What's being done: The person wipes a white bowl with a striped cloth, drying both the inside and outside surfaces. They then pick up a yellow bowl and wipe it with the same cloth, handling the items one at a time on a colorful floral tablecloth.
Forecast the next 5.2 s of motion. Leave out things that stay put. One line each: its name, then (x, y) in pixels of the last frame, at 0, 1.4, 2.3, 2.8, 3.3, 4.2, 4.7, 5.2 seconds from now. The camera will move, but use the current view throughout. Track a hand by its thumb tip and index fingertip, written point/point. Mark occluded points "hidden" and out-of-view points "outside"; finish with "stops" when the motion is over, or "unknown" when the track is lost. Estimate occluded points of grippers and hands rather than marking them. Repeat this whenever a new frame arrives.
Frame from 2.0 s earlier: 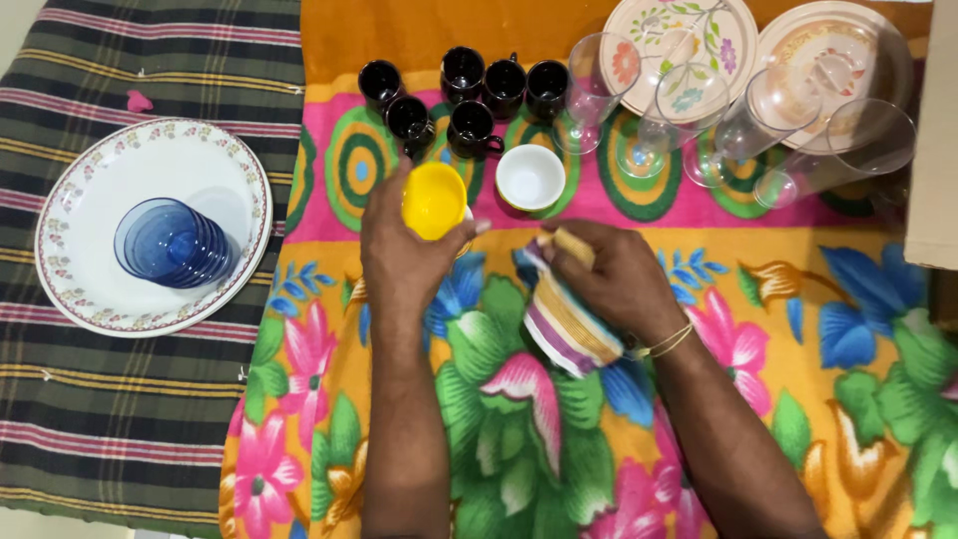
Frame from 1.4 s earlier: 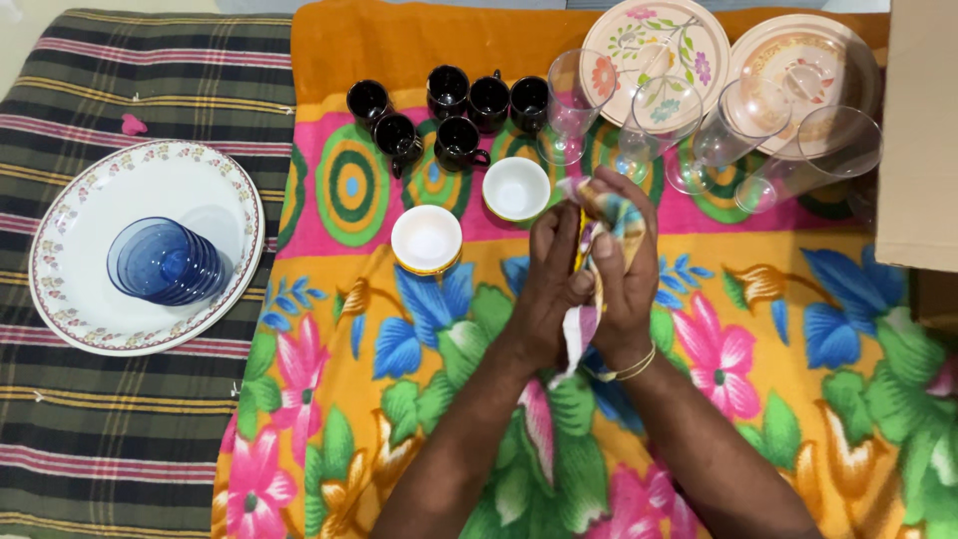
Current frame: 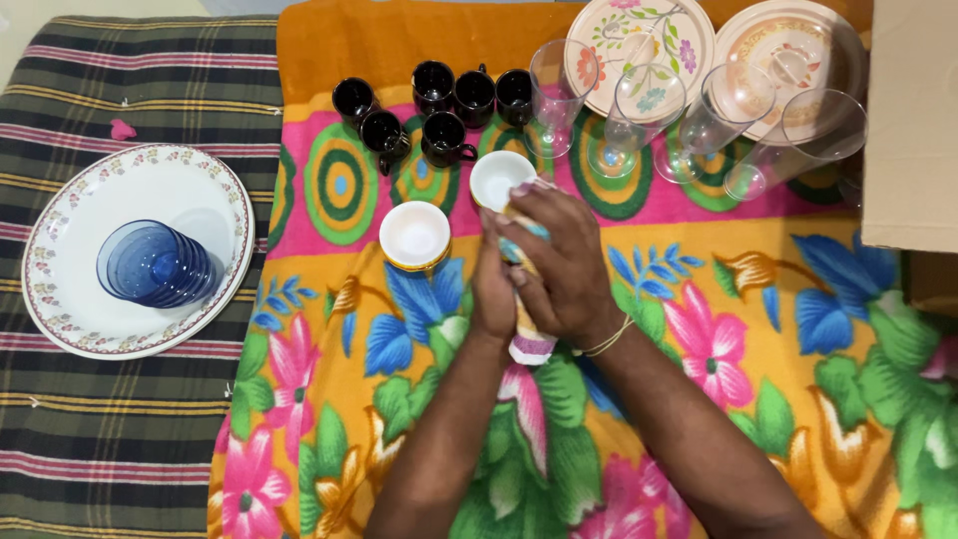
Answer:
small yellow bowl: hidden (522, 194) (499, 217) (493, 241) (518, 265) (538, 235) (491, 219) (520, 269)
striped cloth: (527, 292) (528, 247) (524, 218) (507, 264) (521, 248) (550, 213) (491, 253) (524, 236)
left hand: (479, 219)/(532, 195) (557, 234)/(495, 181) (532, 227)/(496, 172) (468, 203)/(517, 210) (499, 203)/(531, 215) (527, 215)/(517, 198) (454, 200)/(487, 199) (489, 211)/(521, 219)
right hand: (511, 263)/(505, 215) (552, 233)/(553, 197) (520, 257)/(516, 194) (520, 304)/(510, 278) (519, 260)/(514, 238) (544, 209)/(541, 178) (520, 282)/(488, 237) (548, 254)/(530, 216)

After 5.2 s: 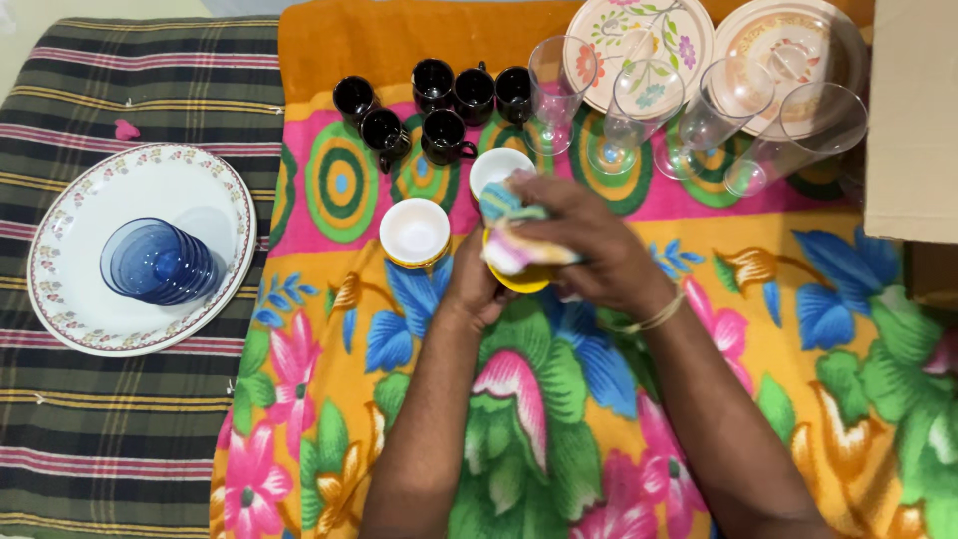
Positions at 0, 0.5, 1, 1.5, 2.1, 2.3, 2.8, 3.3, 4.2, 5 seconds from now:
small yellow bowl: (518, 269) (527, 255) (488, 228) (487, 230) (487, 232) (480, 227) (513, 200) (517, 201) (528, 226) (527, 258)
striped cloth: (519, 235) (537, 217) (567, 232) (506, 232) (526, 215) (494, 219) (546, 213) (537, 213) (565, 258) (535, 207)
left hand: (487, 212)/(518, 220) (511, 235)/(513, 210) (487, 224)/(471, 194) (464, 202)/(480, 195) (451, 195)/(492, 205) (440, 196)/(480, 201) (517, 219)/(492, 181) (525, 226)/(500, 165) (547, 261)/(525, 202) (492, 220)/(531, 222)
right hand: (543, 253)/(524, 215) (530, 232)/(525, 202) (555, 215)/(549, 216) (501, 256)/(497, 212) (554, 234)/(522, 193) (523, 267)/(484, 217) (540, 213)/(524, 197) (525, 233)/(519, 190) (584, 217)/(552, 211) (531, 250)/(525, 229)

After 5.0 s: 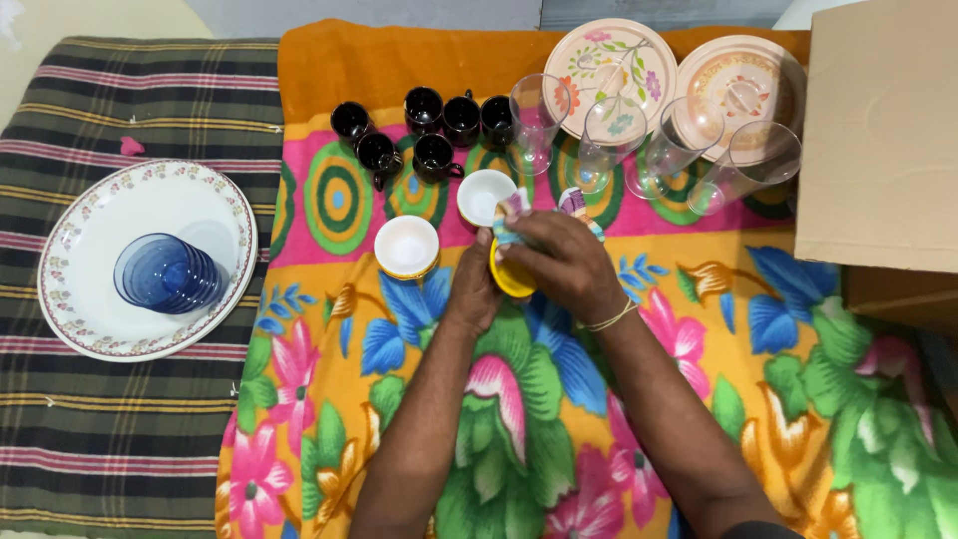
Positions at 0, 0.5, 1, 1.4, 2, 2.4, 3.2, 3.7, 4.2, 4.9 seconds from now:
small yellow bowl: (512, 268) (500, 221) (553, 256) (503, 216) (512, 223) (532, 242) (523, 239) (501, 220) (513, 226) (514, 222)
striped cloth: (519, 222) (554, 284) (565, 220) (514, 247) (567, 258) (551, 227) (521, 214) (573, 230) (521, 249) (535, 232)
left hand: (479, 232)/(516, 234) (508, 251)/(487, 211) (555, 284)/(542, 234) (490, 240)/(489, 207) (517, 254)/(492, 201) (540, 268)/(522, 219) (518, 263)/(507, 209) (507, 249)/(479, 198) (487, 240)/(500, 210) (521, 253)/(501, 207)
right hand: (516, 260)/(510, 242) (529, 238)/(528, 239) (554, 208)/(561, 187) (534, 259)/(524, 236) (548, 236)/(546, 211) (545, 216)/(542, 188) (543, 234)/(519, 205) (574, 215)/(564, 193) (541, 261)/(521, 245) (544, 245)/(531, 222)

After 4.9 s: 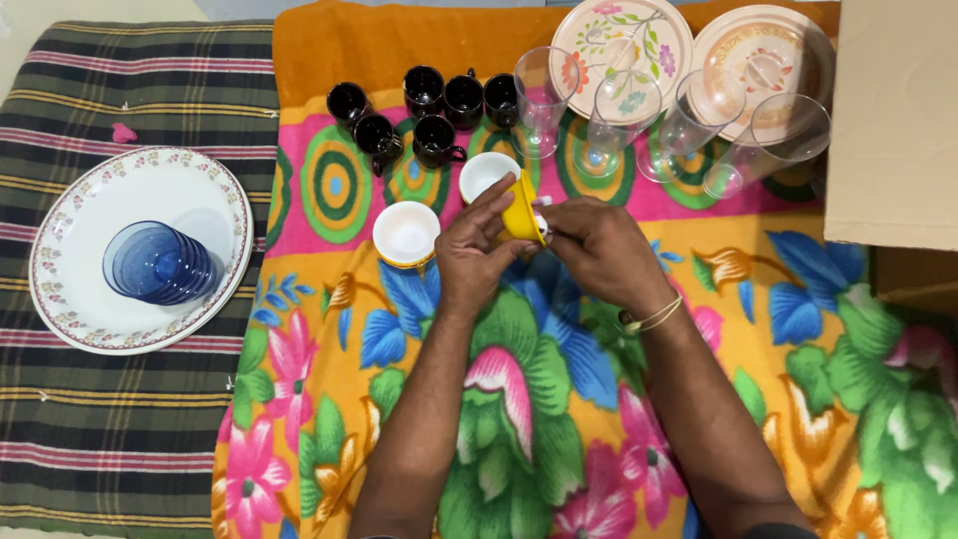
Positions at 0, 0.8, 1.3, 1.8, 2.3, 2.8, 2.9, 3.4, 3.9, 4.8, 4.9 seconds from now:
small yellow bowl: (522, 210) (533, 213) (511, 201) (546, 220) (501, 157) (546, 188) (530, 167) (524, 166) (517, 164) (532, 234) (550, 251)
striped cloth: (543, 220) (604, 237) (523, 242) (580, 222) (502, 201) (560, 199) (541, 199) (553, 218) (514, 211) (567, 227) (575, 231)
left hand: (529, 241)/(508, 194) (509, 222)/(514, 180) (471, 203)/(493, 184) (520, 217)/(522, 210) (494, 215)/(497, 191) (549, 232)/(557, 212) (532, 224)/(540, 209) (536, 229)/(550, 229) (508, 216)/(522, 194) (515, 218)/(522, 201) (536, 235)/(541, 228)
right hand: (554, 234)/(540, 209) (614, 208)/(599, 214) (526, 261)/(504, 224) (575, 194)/(568, 179) (487, 245)/(485, 193) (575, 185)/(563, 144) (550, 198)/(558, 148) (559, 196)/(549, 165) (520, 223)/(552, 162) (562, 198)/(556, 177) (570, 200)/(563, 180)

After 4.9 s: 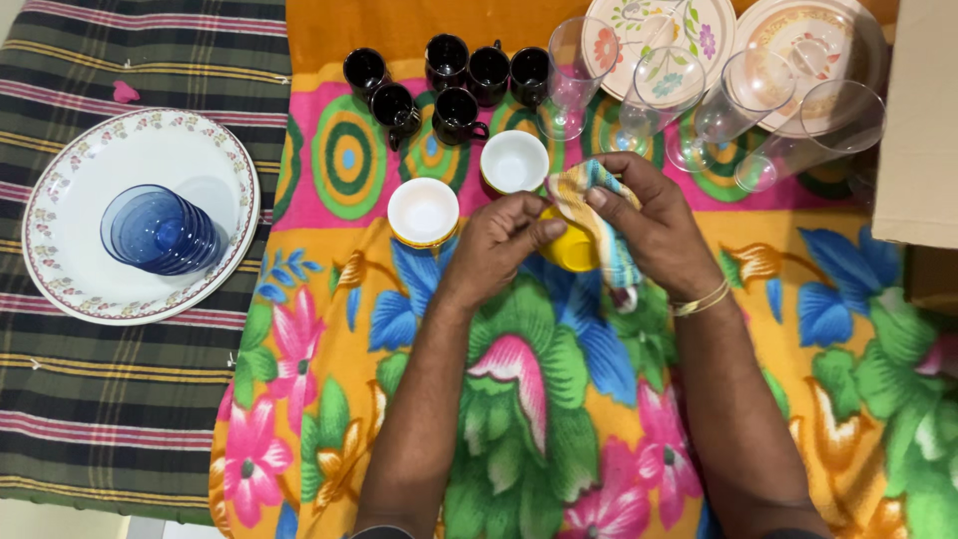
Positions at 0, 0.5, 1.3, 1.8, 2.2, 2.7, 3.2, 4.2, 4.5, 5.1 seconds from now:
small yellow bowl: (569, 241) (557, 222) (553, 254) (558, 231) (539, 148) (567, 168) (597, 190) hidden hidden (576, 207)
striped cloth: (599, 222) (591, 212) (573, 232) (581, 207) (546, 195) (590, 217) (639, 177) (597, 219) (598, 213) (653, 203)
left hand: (556, 223)/(560, 216) (519, 190)/(552, 194) (530, 182)/(558, 195) (554, 200)/(558, 202) (514, 188)/(521, 183) (585, 262)/(580, 248) (622, 357)/(606, 312) (552, 211)/(568, 177) (553, 219)/(572, 196) (561, 231)/(563, 193)
right hand: (597, 188)/(589, 166) (598, 178)/(583, 166) (566, 190)/(558, 182) (593, 174)/(593, 157) (565, 205)/(596, 149) (619, 174)/(603, 152) (689, 138)/(659, 143) (638, 211)/(618, 196) (616, 185)/(611, 190) (715, 147)/(670, 138)

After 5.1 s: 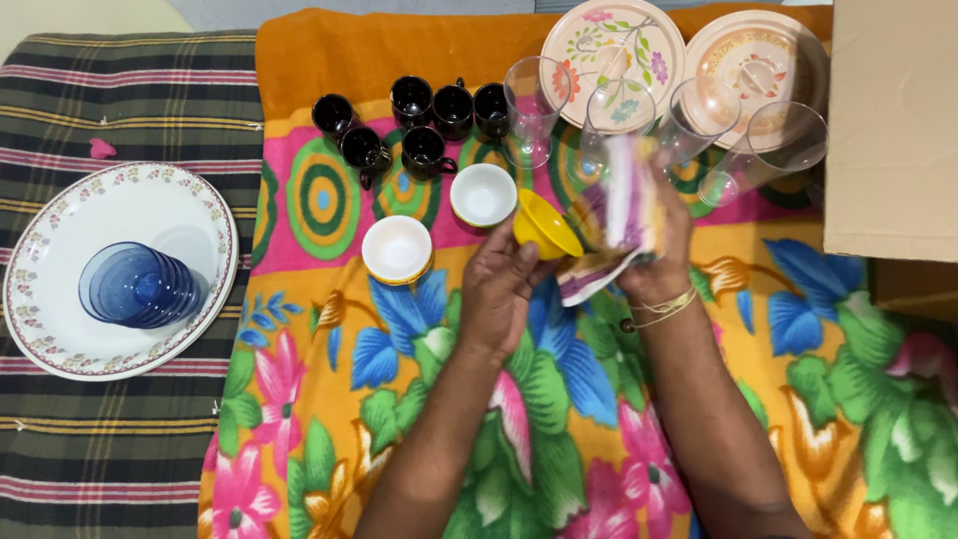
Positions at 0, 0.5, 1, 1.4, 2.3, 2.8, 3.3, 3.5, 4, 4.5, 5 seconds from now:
small yellow bowl: (545, 226) (497, 206) (498, 210) hidden hidden (554, 222) (535, 239) (539, 258) (512, 217) (486, 242) (505, 256)
striped cloth: (617, 217) (525, 230) (519, 251) (515, 217) (503, 220) (566, 195) (556, 226) (552, 245) (543, 209) (521, 249) (544, 249)
left hand: (531, 249)/(531, 213) (490, 232)/(517, 209) (471, 227)/(492, 196) (480, 233)/(497, 214) (456, 214)/(497, 204) (555, 253)/(546, 210) (562, 254)/(533, 197) (564, 279)/(546, 217) (530, 252)/(499, 189) (489, 233)/(501, 226) (526, 267)/(533, 271)
right hand: (667, 162)/(626, 155) (551, 234)/(537, 196) (530, 268)/(519, 234) (525, 236)/(532, 176) (538, 229)/(519, 184) (544, 211)/(537, 194) (563, 228)/(547, 187) (562, 238)/(534, 205) (529, 217)/(536, 190) (506, 262)/(502, 203) (539, 249)/(530, 226)

